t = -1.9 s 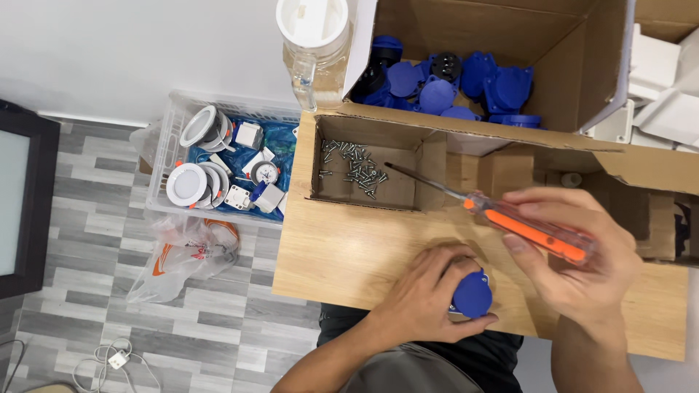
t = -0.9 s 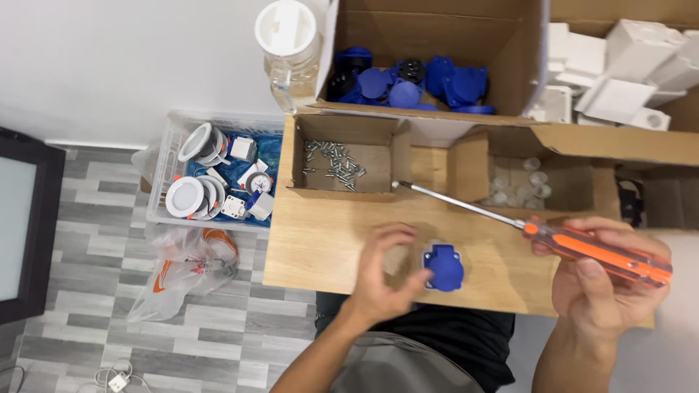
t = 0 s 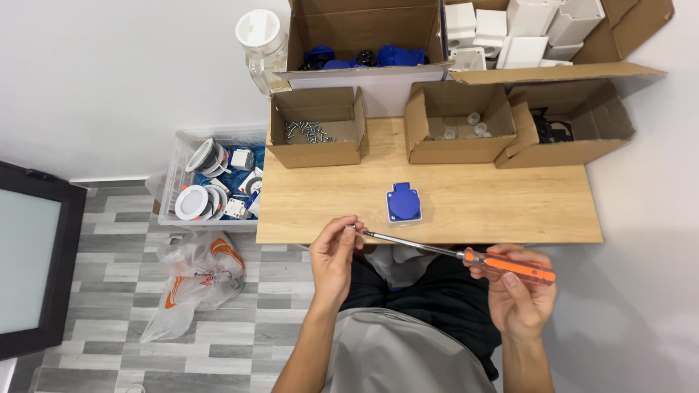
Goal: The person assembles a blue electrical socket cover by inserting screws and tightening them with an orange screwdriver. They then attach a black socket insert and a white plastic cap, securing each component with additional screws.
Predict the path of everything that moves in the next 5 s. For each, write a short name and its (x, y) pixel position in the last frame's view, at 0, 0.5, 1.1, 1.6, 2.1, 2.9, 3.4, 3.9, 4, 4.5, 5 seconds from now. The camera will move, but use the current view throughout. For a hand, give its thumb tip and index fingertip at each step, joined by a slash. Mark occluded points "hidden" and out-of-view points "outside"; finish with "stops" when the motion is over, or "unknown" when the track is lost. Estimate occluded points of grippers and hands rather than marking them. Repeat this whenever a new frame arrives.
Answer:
orange-handled screwdriver: (473, 258) (478, 266) (471, 264) (521, 244) (520, 164) (474, 140) (461, 136) (466, 137) (463, 138) (461, 129) (449, 128)
small silver screw: (362, 231) (365, 235) (364, 233) (398, 249) (445, 193) (444, 183) (435, 183) (440, 172) (439, 169) (434, 158) (428, 148)
left hand: (352, 230)/(357, 219) (361, 235)/(367, 230) (362, 236)/(369, 234) (414, 261)/(413, 246) (407, 219)/(428, 187) (434, 231)/(423, 194) (431, 230)/(421, 193) (432, 228)/(422, 193) stops
right hand: (509, 275)/(514, 257) (512, 286)/(516, 267) (501, 282)/(528, 266) (582, 257)/(623, 227) (528, 169)/(594, 110) (459, 148)/(485, 87) (429, 143)/(456, 79) (477, 150)/(456, 90) (465, 149)/(453, 94) (414, 142)/(445, 92) (451, 143)/(437, 93)

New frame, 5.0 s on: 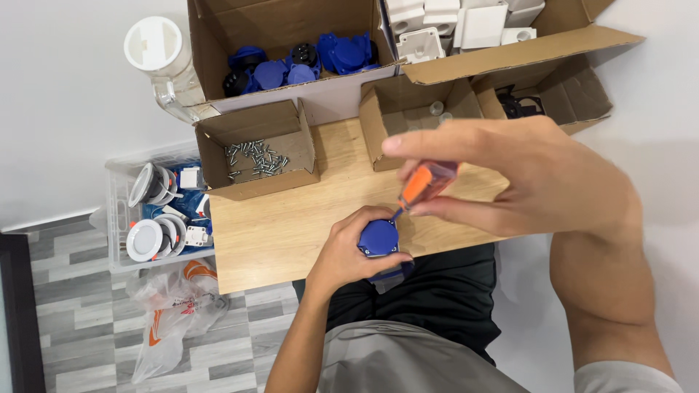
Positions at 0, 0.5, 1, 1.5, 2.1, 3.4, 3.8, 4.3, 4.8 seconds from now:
orange-handled screwdriver: (415, 191) (416, 198) (414, 196) (414, 201) (420, 200) (421, 200) (419, 203) (405, 201) (406, 188)
right hand: (420, 202)/(392, 155) (368, 209)/(384, 161) (400, 216)/(383, 167) (414, 218)/(387, 175) (380, 209)/(388, 166) (373, 212)/(396, 165) (433, 212)/(398, 175) (372, 200)/(389, 173) (407, 209)/(400, 144)

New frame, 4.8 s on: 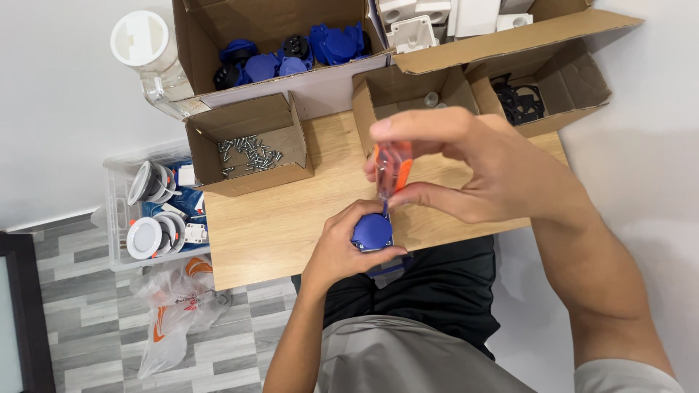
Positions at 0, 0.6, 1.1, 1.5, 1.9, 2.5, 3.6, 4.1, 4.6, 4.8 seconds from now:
orange-handled screwdriver: (390, 178) (389, 189) (391, 180) (380, 183) (364, 188) (291, 206) (237, 275) (314, 192) (430, 187) (448, 187)
small silver screw: hidden hidden hidden hidden (376, 214) hidden (333, 227) (354, 218) (377, 213) (376, 215)
left hand: (404, 252)/(384, 213) (404, 252)/(386, 215) (404, 253)/(386, 215) (403, 253)/(385, 214) (401, 253)/(384, 215) (397, 250)/(381, 212) (393, 248)/(371, 213) (399, 243)/(376, 213) (397, 255)/(367, 204) (382, 256)/(357, 213)
right hand: (393, 200)/(381, 132) (380, 210)/(369, 166) (380, 217)/(379, 147) (392, 203)/(370, 160) (395, 214)/(385, 163) (388, 220)/(403, 159) (406, 233)/(395, 213) (409, 175)/(415, 161) (479, 169)/(531, 142) (484, 173)/(529, 157)

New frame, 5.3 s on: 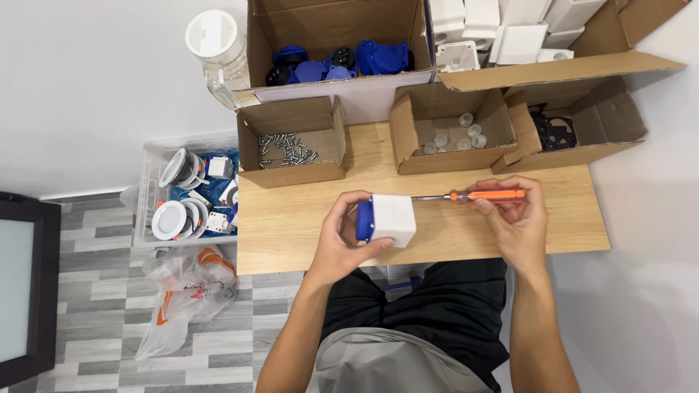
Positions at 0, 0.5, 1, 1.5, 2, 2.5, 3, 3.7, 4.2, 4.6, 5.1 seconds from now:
orange-handled screwdriver: (454, 196) (428, 206) (419, 203) stops
blue-lidded socket with white housing: (386, 219) (386, 207) (406, 214) (428, 242) (415, 245) (413, 233) (406, 241) (407, 241) (412, 241) (409, 246) (409, 238)
left hand: (390, 245)/(370, 201) (399, 232)/(376, 186) (391, 227)/(401, 201) (402, 236)/(422, 230) (395, 256)/(405, 217) (413, 264)/(401, 222) (408, 268)/(396, 226) (407, 269)/(395, 225) (410, 283)/(396, 212) (402, 257)/(402, 217) (409, 267)/(404, 234)
right hand: (476, 200)/(505, 182) (444, 219)/(449, 201) (451, 221)/(463, 191) (449, 253)/(442, 202) (427, 271)/(430, 226) (429, 263)/(434, 204) (421, 277)/(432, 210) (423, 284)/(430, 211) (423, 272)/(428, 220) (421, 271)/(427, 232) (429, 270)/(424, 209)

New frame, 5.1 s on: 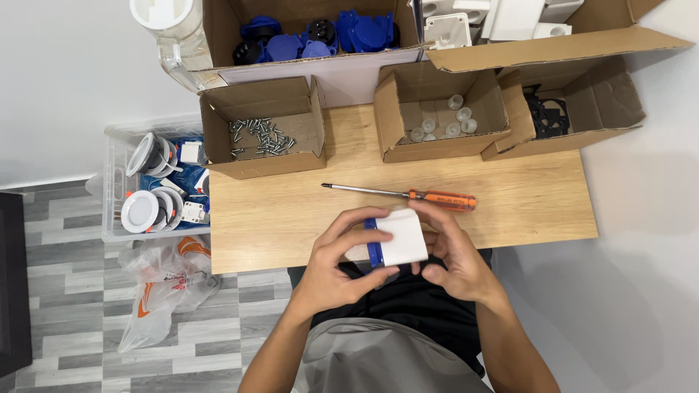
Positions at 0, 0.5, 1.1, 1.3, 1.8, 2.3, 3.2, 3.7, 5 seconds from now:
blue-lidded socket with white housing: (396, 238) (396, 246) (391, 243) (392, 241) (389, 240) (386, 241) (361, 250) (117, 222) (213, 202)
left hand: (396, 271)/(391, 236) (397, 275)/(388, 219) (394, 273)/(382, 218) (393, 274)/(380, 220) (388, 272)/(371, 211) (389, 277)/(367, 217) (362, 278)/(350, 230) (141, 241)/(92, 242) (232, 206)/(209, 190)
right hand: (418, 271)/(412, 204) (404, 275)/(414, 220) (412, 274)/(412, 210) (412, 267)/(413, 212) (406, 272)/(413, 218) (402, 268)/(408, 201) (396, 270)/(407, 221) (400, 255)/(402, 229) (385, 252)/(387, 238)

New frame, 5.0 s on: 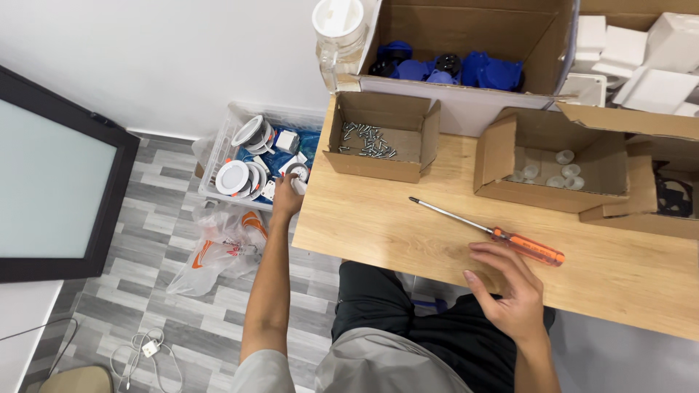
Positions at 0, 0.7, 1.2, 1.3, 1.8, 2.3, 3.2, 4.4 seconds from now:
blue socket cover with black insert: (500, 74) (500, 74) (500, 74) (500, 74) (500, 74) (502, 74) (441, 229) (461, 253)
left hand: (313, 193)/(298, 174) (465, 61)/(459, 13) (485, 91)/(453, 53) (470, 89)/(452, 50) (488, 86)/(515, 67) (487, 84)/(514, 64) (457, 259)/(447, 210) (479, 270)/(482, 235)
right hand: (467, 271)/(473, 258) (476, 276)/(480, 265) (481, 280)/(484, 267) (483, 280)/(485, 268) (482, 280)/(485, 267) (482, 280)/(485, 267) (551, 269)/(551, 258) outside/(695, 174)

